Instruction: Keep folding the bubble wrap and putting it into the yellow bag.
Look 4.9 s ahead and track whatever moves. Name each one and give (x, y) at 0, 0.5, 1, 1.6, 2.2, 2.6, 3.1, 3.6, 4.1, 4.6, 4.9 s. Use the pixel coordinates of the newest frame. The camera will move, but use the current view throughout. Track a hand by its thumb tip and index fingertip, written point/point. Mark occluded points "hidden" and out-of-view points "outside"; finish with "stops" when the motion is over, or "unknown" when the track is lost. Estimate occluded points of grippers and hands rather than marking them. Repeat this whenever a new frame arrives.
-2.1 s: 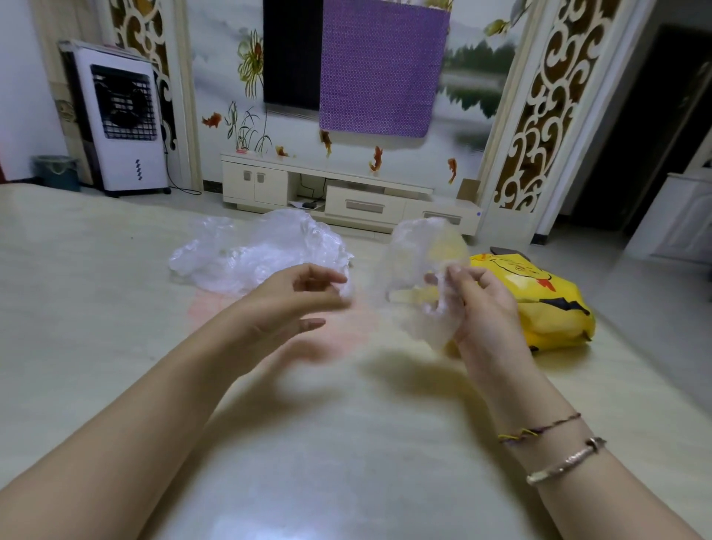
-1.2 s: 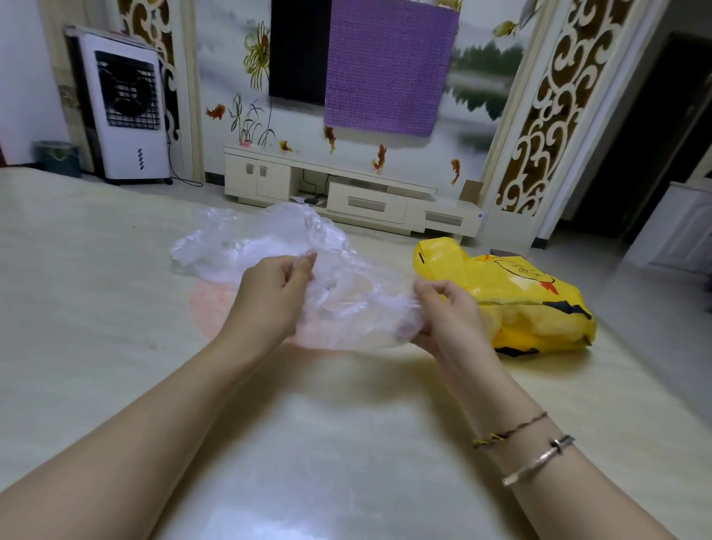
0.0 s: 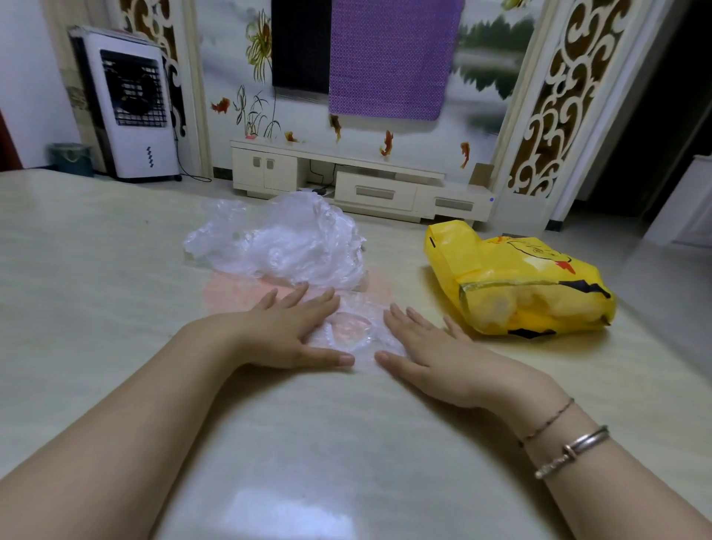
translucent plastic cover: (354, 332) (354, 340) (368, 310) (359, 331) (366, 325) (348, 311) (367, 326) (368, 316) (367, 317) (371, 317) (375, 323)
left hand: (349, 361)/(343, 297) (350, 317)/(337, 310) (329, 292)/(329, 306) (321, 304)/(307, 299) (384, 292)/(381, 300) (341, 282)/(333, 276) (350, 299)/(355, 281) (373, 295)/(354, 302) (358, 315)/(346, 292) (377, 335)/(369, 302) (362, 316)/(362, 315)
right hand: (378, 352)/(382, 306) (381, 363)/(370, 331) (409, 298)/(421, 322) (397, 309)/(414, 304) (398, 293)/(416, 297) (378, 328)/(377, 271) (381, 345)/(375, 339) (379, 304)/(397, 318) (379, 343)/(362, 311) (387, 327)/(383, 311) (389, 308)/(397, 311)

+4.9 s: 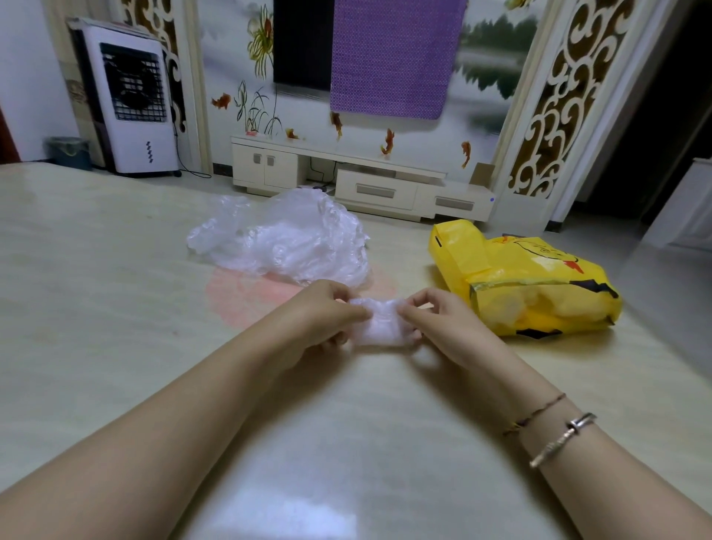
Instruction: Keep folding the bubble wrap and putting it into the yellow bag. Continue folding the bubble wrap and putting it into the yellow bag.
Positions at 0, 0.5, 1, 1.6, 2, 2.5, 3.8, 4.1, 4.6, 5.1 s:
translucent plastic cover: (380, 322) (383, 328) (510, 325) hidden hidden hidden hidden hidden hidden hidden
translucent plastic cover: hidden hidden hidden hidden hidden hidden (372, 272) (386, 296) (405, 265) (416, 298)
left hand: (368, 314)/(367, 313) (369, 311)/(365, 308) (473, 296)/(447, 303) (473, 305)/(474, 312) (467, 306)/(468, 303) (335, 276)/(348, 268) (377, 251)/(384, 269) (410, 289)/(383, 292) (367, 257)/(372, 252) (367, 230)/(381, 239)
right hand: (395, 306)/(403, 310) (403, 319)/(398, 303) (540, 333)/(531, 337) (478, 300)/(467, 311) (533, 311)/(480, 291) (512, 305)/(477, 294) (408, 291)/(387, 301) (402, 281)/(389, 277) (436, 260)/(445, 268) (434, 259)/(438, 255)

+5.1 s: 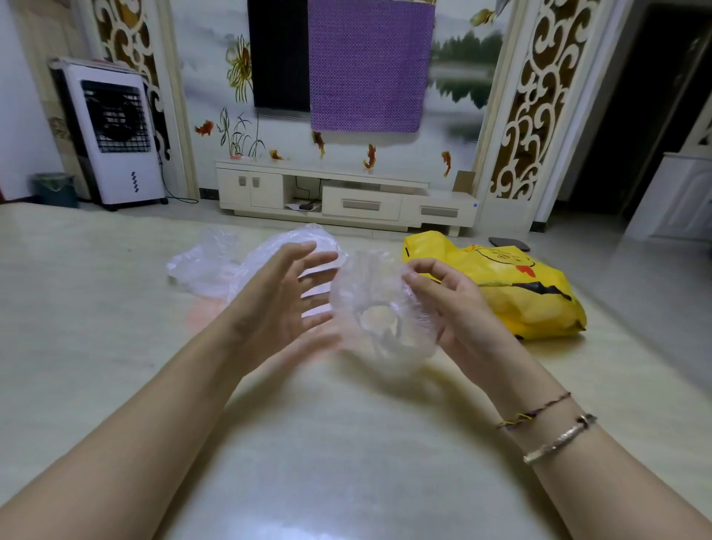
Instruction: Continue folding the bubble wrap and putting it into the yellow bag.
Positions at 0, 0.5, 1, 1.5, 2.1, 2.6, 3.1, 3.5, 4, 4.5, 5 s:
translucent plastic cover: (383, 314) (350, 299) (350, 338) (356, 370) (351, 368) (358, 350) (358, 343) (346, 348) (357, 334) (341, 333) (349, 349)
left hand: (329, 254)/(349, 259) (330, 254)/(325, 256) (301, 308)/(287, 324) (361, 376)/(361, 325) (357, 349)/(354, 317) (339, 387)/(332, 353) (309, 323)/(300, 335) (293, 306)/(300, 297) (370, 321)/(374, 297) (335, 314)/(320, 296) (338, 319)/(346, 321)
right hand: (397, 275)/(401, 271) (383, 291)/(364, 305) (393, 309)/(402, 320) (366, 359)/(357, 319) (386, 390)/(375, 340) (403, 333)/(407, 352) (403, 327)/(415, 337) (391, 333)/(403, 343) (407, 283)/(410, 290) (361, 363)/(348, 338) (365, 350)/(372, 366)

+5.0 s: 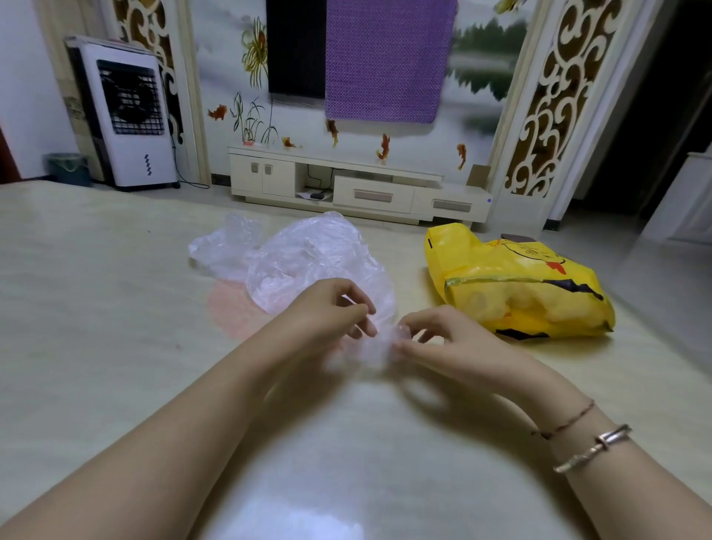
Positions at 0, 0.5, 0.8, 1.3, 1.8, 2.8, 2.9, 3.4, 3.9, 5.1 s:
translucent plastic cover: (375, 340) (379, 328) (380, 330) (386, 323) (372, 329) hidden hidden hidden hidden hidden
left hand: (363, 308)/(372, 311) (361, 329)/(352, 306) (361, 324)/(353, 301) (378, 340)/(374, 321) (349, 333)/(353, 330) (448, 302)/(457, 307) (455, 306)/(459, 314) (457, 315)/(460, 316) (307, 299)/(308, 276) (382, 286)/(373, 283)
right hand: (391, 341)/(399, 357) (397, 316)/(407, 303) (381, 357)/(377, 324) (400, 334)/(401, 317) (379, 319)/(389, 312) (482, 312)/(466, 308) (471, 317)/(454, 314) (484, 323)/(455, 309) (447, 314)/(424, 329) (385, 297)/(381, 288)

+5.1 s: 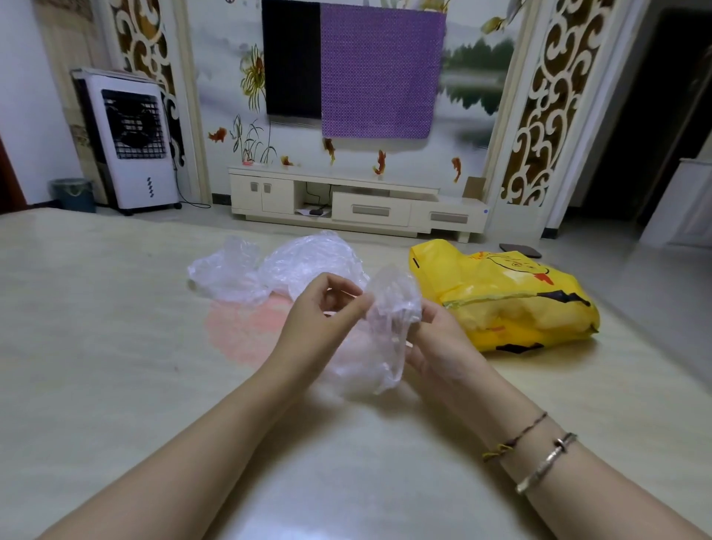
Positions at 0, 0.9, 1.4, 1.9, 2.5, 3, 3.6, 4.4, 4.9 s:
translucent plastic cover: (376, 332) (390, 347) (360, 322) (360, 366) (357, 369) (357, 382) (364, 351) (353, 356) (370, 346)
left hand: (372, 303)/(363, 301) (368, 275)/(382, 304) (348, 288)/(324, 294) (322, 319)/(293, 314) (359, 388)/(350, 325) (353, 356)/(354, 345) (352, 372)/(339, 352) (304, 327)/(303, 324) (314, 312)/(304, 340)
right hand: (375, 314)/(370, 305) (398, 290)/(392, 303) (398, 310)/(398, 315) (407, 322)/(408, 314) (373, 368)/(382, 320) (374, 400)/(384, 358) (403, 336)/(403, 353) (391, 338)/(406, 337) (394, 337)/(396, 327)

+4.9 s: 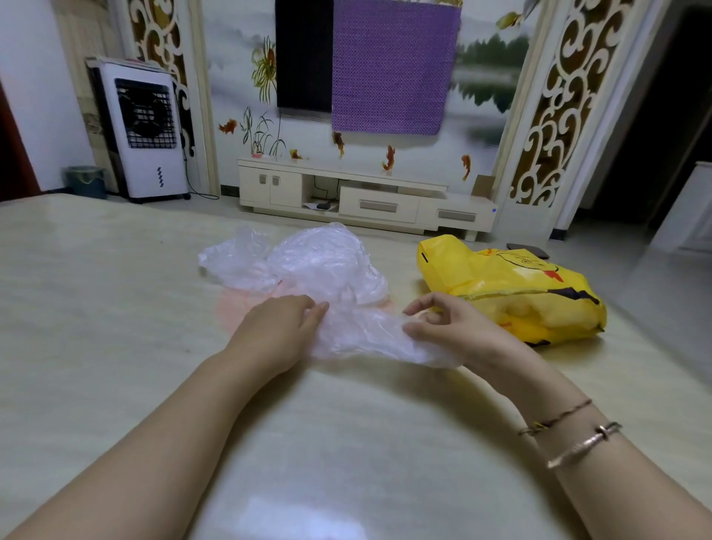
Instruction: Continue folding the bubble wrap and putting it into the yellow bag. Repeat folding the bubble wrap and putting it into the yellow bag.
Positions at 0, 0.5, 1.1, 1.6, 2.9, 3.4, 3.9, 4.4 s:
translucent plastic cover: (376, 336) (368, 345) (353, 346) (368, 362) (379, 340) (374, 341) (383, 338) (501, 328)
left hand: (322, 301)/(312, 328) (383, 325)/(387, 302) (330, 323)/(327, 295) (348, 339)/(360, 336) (389, 341)/(362, 303) (356, 336)/(354, 343) (369, 316)/(359, 327) (468, 306)/(444, 312)
right hand: (401, 328)/(402, 318) (402, 307)/(397, 301) (375, 364)/(366, 347) (384, 365)/(384, 360) (376, 349)/(370, 341) (379, 324)/(384, 327) (397, 328)/(404, 319) (523, 333)/(503, 325)

